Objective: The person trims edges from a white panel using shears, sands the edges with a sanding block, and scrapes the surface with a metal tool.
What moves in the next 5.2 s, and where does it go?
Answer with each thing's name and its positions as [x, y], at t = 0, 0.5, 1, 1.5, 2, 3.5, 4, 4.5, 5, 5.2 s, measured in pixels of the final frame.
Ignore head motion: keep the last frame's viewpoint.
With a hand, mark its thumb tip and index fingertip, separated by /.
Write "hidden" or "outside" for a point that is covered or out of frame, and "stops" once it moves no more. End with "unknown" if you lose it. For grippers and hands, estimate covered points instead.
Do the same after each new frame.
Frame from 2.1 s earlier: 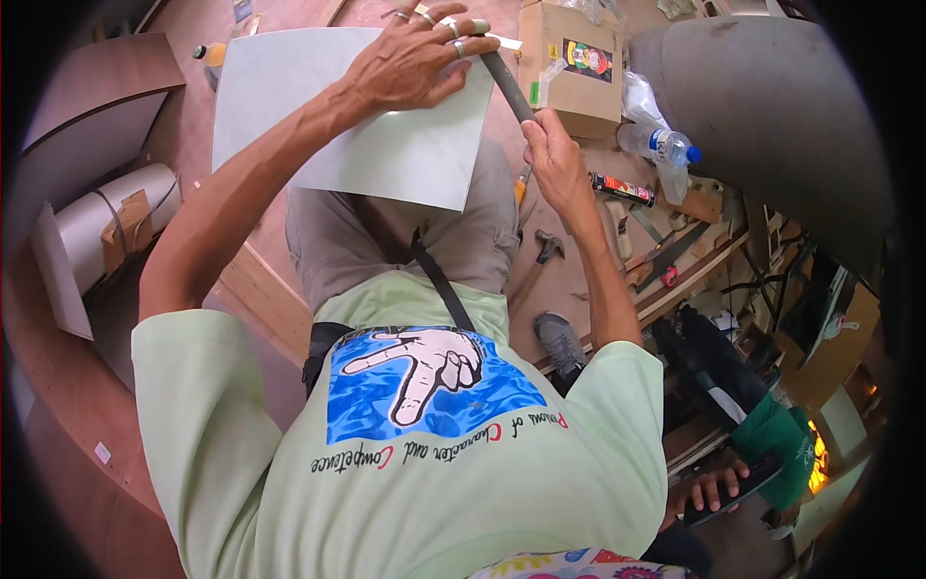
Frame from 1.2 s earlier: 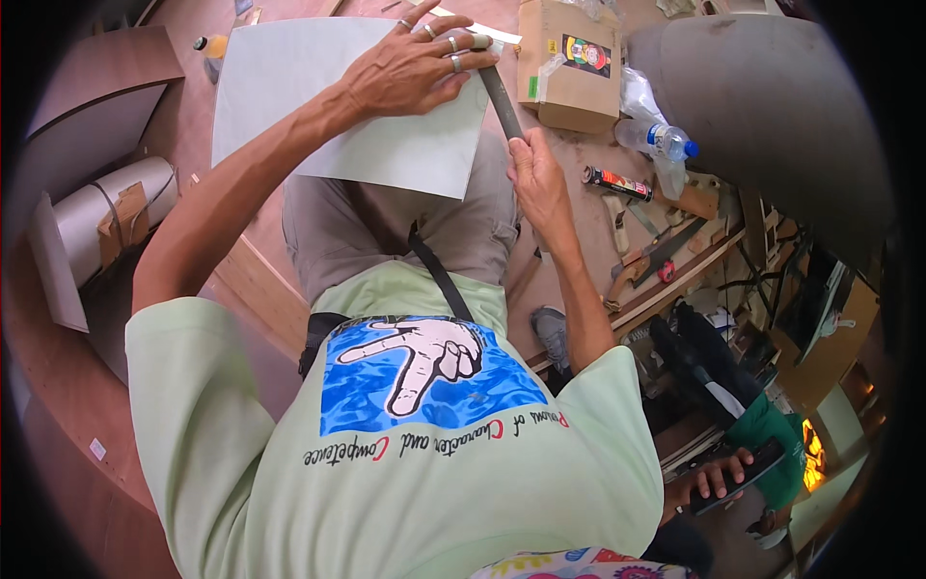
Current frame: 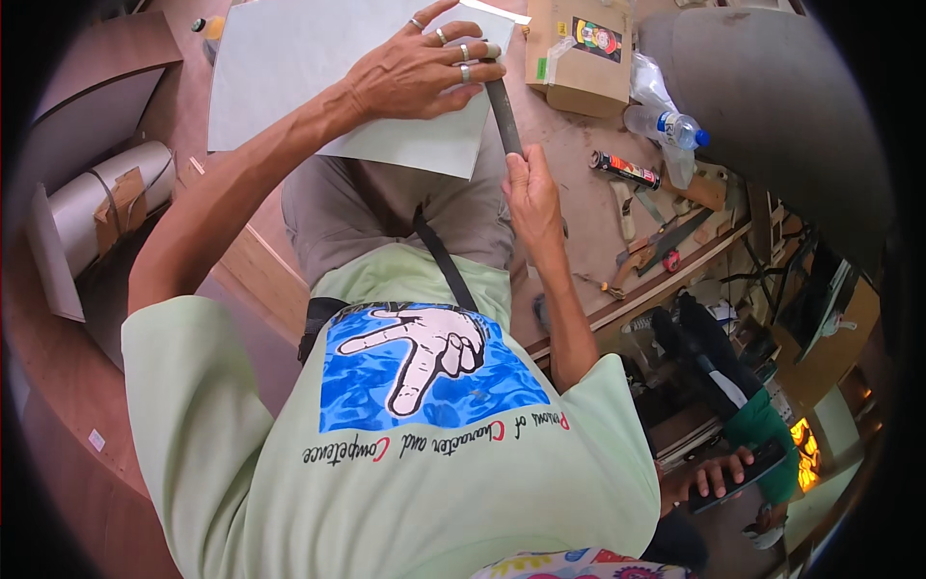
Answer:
flat metal file: [508, 133] [490, 125] [501, 153] [485, 153] [501, 177] [517, 187] [539, 50] [534, 40] [528, 33] [519, 16]
left hand: [471, 87]/[496, 68] [463, 64]/[458, 61] [459, 115]/[489, 92] [455, 100]/[447, 95] [446, 183]/[495, 119] [463, 169]/[479, 118] [463, 26]/outside [459, 24]/[456, 3] [446, 19]/[457, 4] [440, 8]/outside
right hand: [512, 153]/[513, 164] [494, 138]/[498, 148] [506, 175]/[506, 184] [488, 169]/[494, 173] [506, 195]/[508, 203] [526, 224]/[527, 209] [552, 62]/[547, 44] [554, 54]/[546, 36] [547, 45]/[540, 30] [538, 31]/[535, 18]

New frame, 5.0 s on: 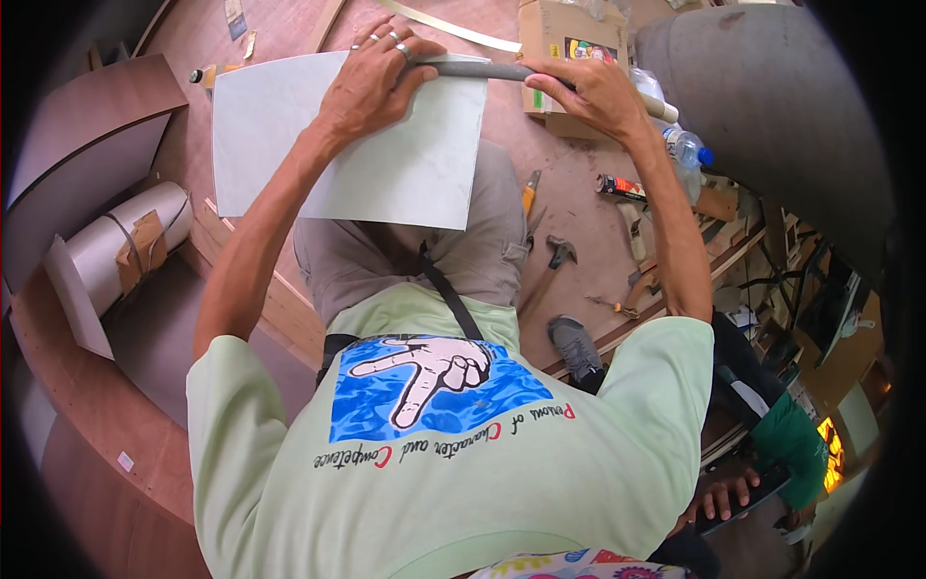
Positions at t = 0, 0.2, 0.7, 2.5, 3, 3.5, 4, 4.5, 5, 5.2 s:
flat metal file: [514, 72] [503, 54] [499, 160] [496, 118] [497, 174] [488, 176] [483, 145] [479, 152] [472, 148] [475, 195]
left hand: [428, 68]/[438, 50] [422, 57]/[434, 42] [392, 40]/[408, 19] [423, 28]/[406, 41] [419, 27]/[406, 38] [415, 30]/[403, 38] [421, 25]/[408, 33] stops
right hand: [535, 83]/[527, 65] [523, 69]/[520, 53] [519, 177]/[520, 163] [515, 133]/[518, 121] [514, 187]/[517, 171] [505, 194]/[511, 179] [498, 166]/[500, 154] [498, 177]/[505, 165] [489, 172]/[500, 157] [492, 221]/[500, 204]

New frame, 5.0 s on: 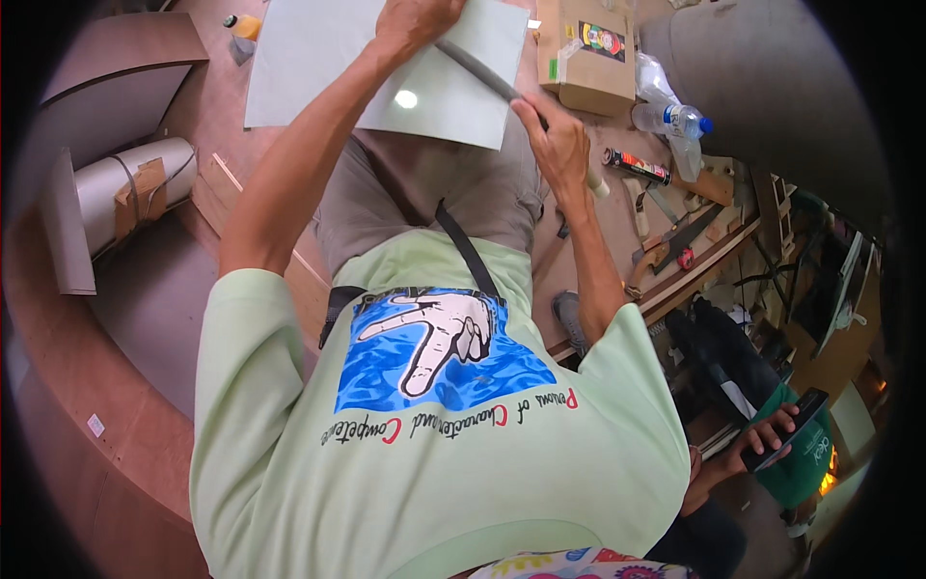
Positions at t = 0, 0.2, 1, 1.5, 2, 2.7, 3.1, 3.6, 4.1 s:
flat metal file: [502, 88] [502, 132] [501, 126] [498, 97] [504, 136] [503, 85] [503, 76] [506, 102] [507, 92]
right hand: [518, 108]/[525, 100] [519, 154]/[524, 143] [517, 147]/[524, 140] [517, 123]/[525, 114] [524, 153]/[531, 142] [517, 107]/[524, 100] [520, 94]/[526, 92] [524, 118]/[526, 112] [525, 99]/[524, 93]

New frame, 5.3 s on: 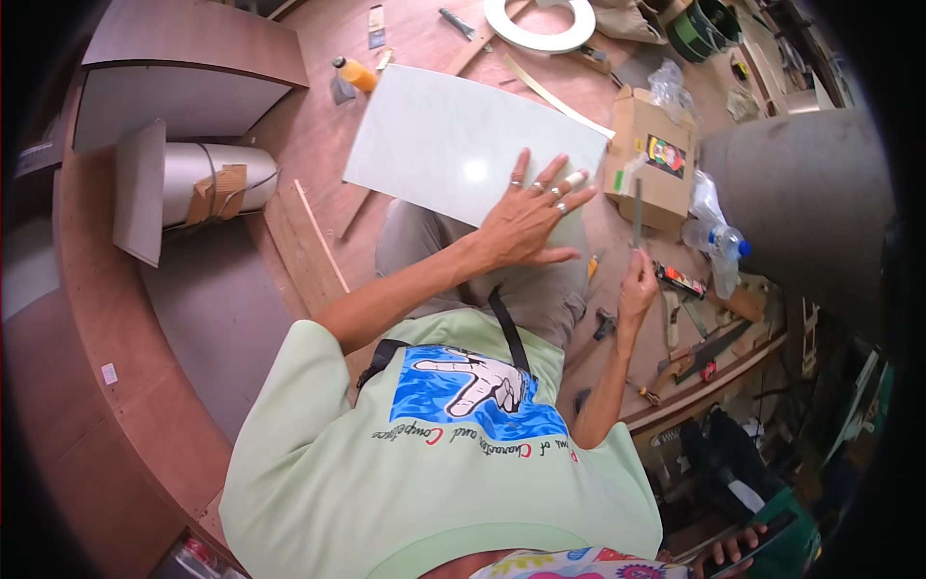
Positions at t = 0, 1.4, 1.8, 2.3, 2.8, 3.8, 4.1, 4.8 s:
flat metal file: [638, 236] [611, 125] [596, 181] [572, 256] [572, 233] [577, 319] stops
left hand: [574, 251]/[590, 185] [509, 94]/[507, 84] [509, 93]/[507, 84] [507, 94]/[504, 86] [501, 94]/[500, 82] [525, 258]/[560, 235] [521, 277]/[553, 258] [526, 276]/[551, 258]
right hand: [630, 251]/[627, 247] [613, 137]/[612, 137] [597, 198]/[602, 196] [576, 254]/[584, 245] [577, 236]/[585, 230] [557, 319]/[563, 315] [553, 315]/[560, 312] [563, 309]/[576, 306]

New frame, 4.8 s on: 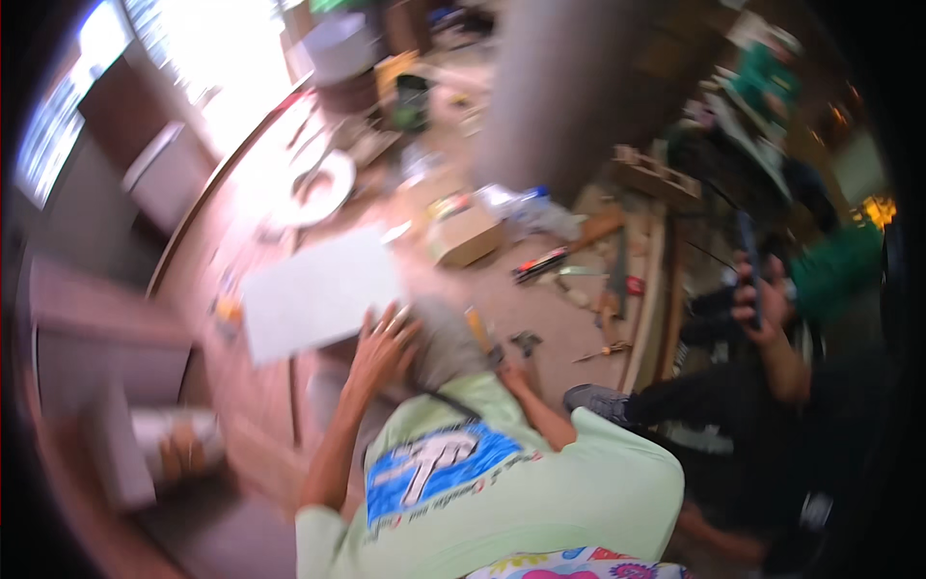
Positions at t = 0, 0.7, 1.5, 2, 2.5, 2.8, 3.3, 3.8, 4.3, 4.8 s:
dark sandpaper piece: [227, 327] [227, 327] [227, 327] [227, 327] [227, 327] [227, 327] [227, 327] [227, 327] [223, 345] [207, 386]
left hand: [413, 349]/[417, 324] [406, 286]/[407, 254] [374, 298]/[366, 274] [371, 298]/[366, 276] [370, 298]/[364, 276] [374, 298]/[368, 275] [355, 306]/[351, 284] [220, 358]/[223, 359] [227, 349]/[227, 355] [215, 405]/[212, 401]
right hand: [492, 368]/[501, 358] [480, 237]/[425, 231] [497, 264]/[469, 257] [474, 309]/[460, 301] [524, 313]/[526, 309] [578, 329]/[587, 324] [520, 339]/[527, 328] [501, 335]/[500, 337] [484, 329]/[489, 337] [486, 331]/[488, 333]

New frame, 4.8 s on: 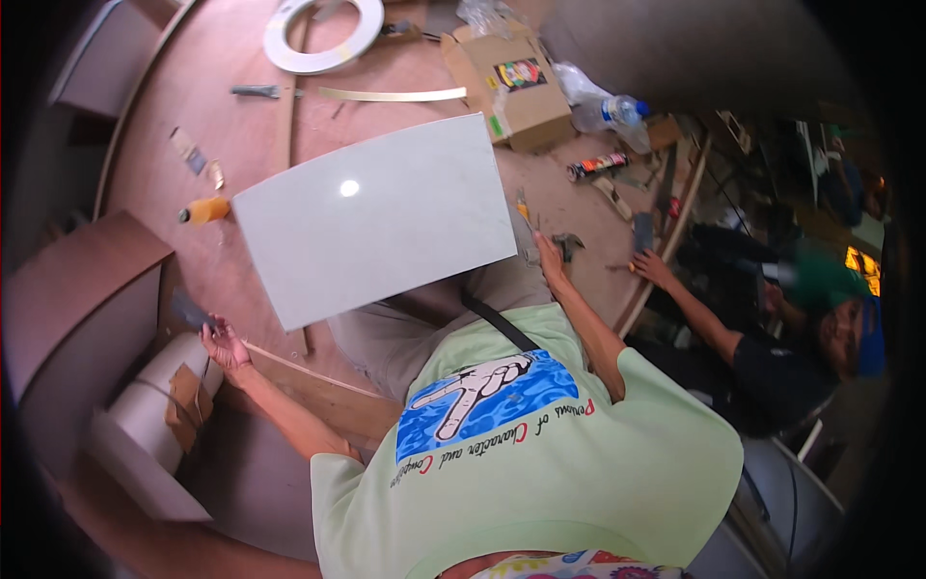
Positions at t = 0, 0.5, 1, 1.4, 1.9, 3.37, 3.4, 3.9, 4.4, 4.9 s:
dark sandpaper piece: [192, 311] [322, 250] [535, 279] [519, 201] [465, 173] [486, 238] [489, 238] [480, 233] [461, 191] [444, 108]
left hand: [205, 327]/[199, 321] [290, 295]/[251, 266] [524, 287]/[532, 234] [370, 130]/[354, 107] [353, 131]/[337, 114] [361, 145]/[336, 132] [360, 147]/[334, 134] [359, 154]/[333, 140] [362, 147]/[336, 135] [370, 138]/[345, 124]
right hand: [536, 233]/[532, 230] [604, 183]/[577, 122] [574, 300]/[528, 254] [525, 235]/[536, 192] [471, 228]/[458, 183] [486, 262]/[465, 224] [496, 290]/[474, 254] [496, 284]/[469, 247] [474, 244]/[447, 206] [451, 156]/[433, 118]

